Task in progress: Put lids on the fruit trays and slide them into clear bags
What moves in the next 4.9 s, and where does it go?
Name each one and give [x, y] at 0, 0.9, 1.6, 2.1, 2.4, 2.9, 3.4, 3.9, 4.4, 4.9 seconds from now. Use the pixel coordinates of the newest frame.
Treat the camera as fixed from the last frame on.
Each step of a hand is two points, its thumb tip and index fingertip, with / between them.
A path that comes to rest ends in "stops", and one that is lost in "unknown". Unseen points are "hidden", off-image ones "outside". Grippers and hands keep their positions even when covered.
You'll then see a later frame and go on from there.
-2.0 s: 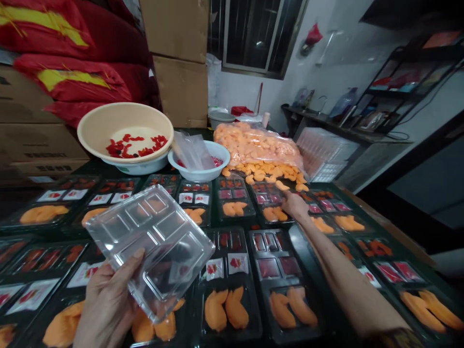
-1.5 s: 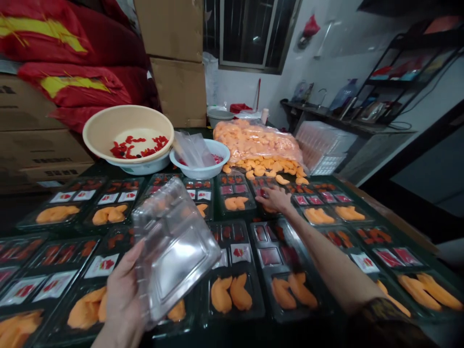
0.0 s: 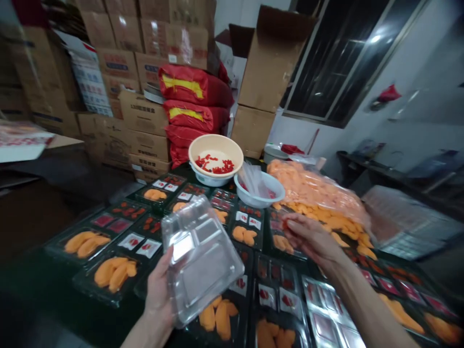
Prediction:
stack of clear plastic lids: [201, 258] [221, 245] [276, 273] [309, 290] [322, 303] [293, 288] [313, 305] [358, 336] [338, 341] [330, 319]
clear plastic lid: hidden hidden hidden [250, 263] [375, 329] outside outside outside outside outside
right hand: [289, 225]/[286, 223] [205, 298]/[220, 296] [280, 323]/[270, 317] outside/[290, 339] outside outside outside outside [340, 337]/[352, 340] [309, 332]/outside

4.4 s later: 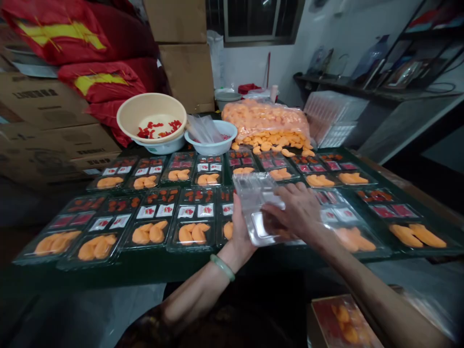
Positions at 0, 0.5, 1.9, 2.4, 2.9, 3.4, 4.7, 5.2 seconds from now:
stack of clear plastic lids: [262, 208] [252, 198] [284, 180] [268, 186] [274, 190] [298, 195] [271, 181] [278, 182]
clear plastic lid: hidden hidden [261, 167] [395, 210] [401, 212] [394, 202] stops
left hand: [236, 193]/[271, 195] [227, 194]/[257, 192] [282, 191]/[278, 185] [267, 186]/[264, 177] [268, 188]/[269, 181] [269, 182]/[289, 183] [259, 185]/[281, 192] unknown
right hand: [264, 206]/[274, 204] [239, 211]/[253, 215] [314, 198]/[303, 190] [425, 205]/[420, 205] [408, 210]/[418, 202] [343, 196]/[337, 196] [271, 205]/[265, 207] [252, 222]/[249, 209]

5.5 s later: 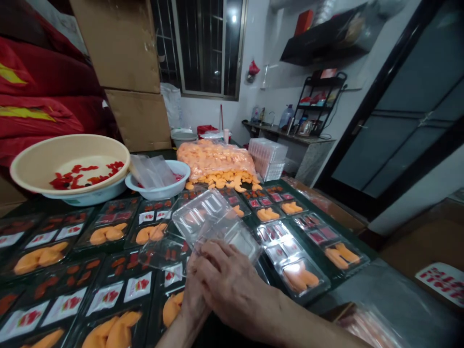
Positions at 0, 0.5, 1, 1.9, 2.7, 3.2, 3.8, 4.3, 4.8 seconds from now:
stack of clear plastic lids: [216, 228] [188, 231] [181, 232] [187, 232] [198, 226] [210, 223] [210, 227] [208, 225] [206, 219]
clear plastic lid: [165, 251] [270, 195] [265, 206] [261, 205] [253, 204] stops
right hand: [202, 286]/[194, 269] [281, 188]/[282, 183] [273, 200]/[274, 196] [254, 206]/[257, 198] [245, 195]/[253, 187] [191, 244]/[202, 245] [191, 242]/[203, 244] [203, 245]/[205, 248] [192, 266]/[189, 255]

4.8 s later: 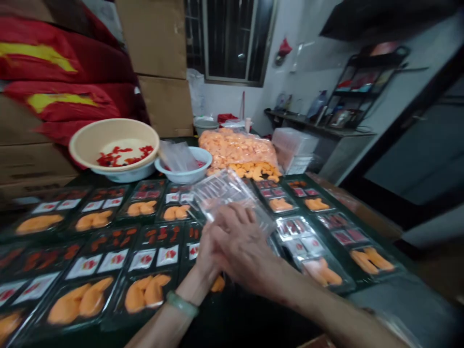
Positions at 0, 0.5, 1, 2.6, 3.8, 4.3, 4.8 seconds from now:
stack of clear plastic lids: [232, 205] [247, 205] [232, 205] [215, 223] [228, 215] [212, 213] [189, 143]
clear plastic lid: hidden [304, 169] [308, 196] [310, 199] hidden [298, 192] [298, 192]
left hand: [228, 216]/[230, 217] [250, 206]/[242, 197] [231, 200]/[230, 198] [203, 216]/[203, 206] [210, 210]/[215, 204] [199, 209]/[201, 208] [150, 182]/[152, 182]
right hand: [219, 246]/[216, 235] [327, 174]/[326, 174] [323, 192]/[326, 191] [299, 198]/[306, 187] unknown

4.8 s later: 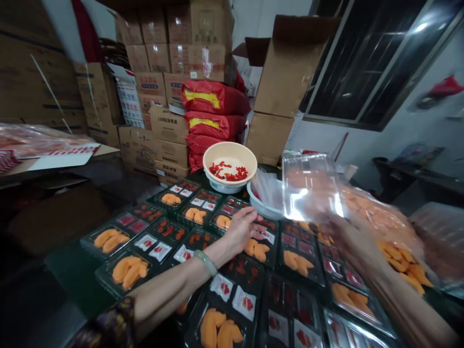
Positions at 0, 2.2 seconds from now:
bunch of clear plastic bags: [268, 189] [216, 156]
left hand: [259, 211]/[256, 210] [213, 200]/[215, 197]
right hand: [325, 211]/[329, 217] [219, 169]/[232, 165]

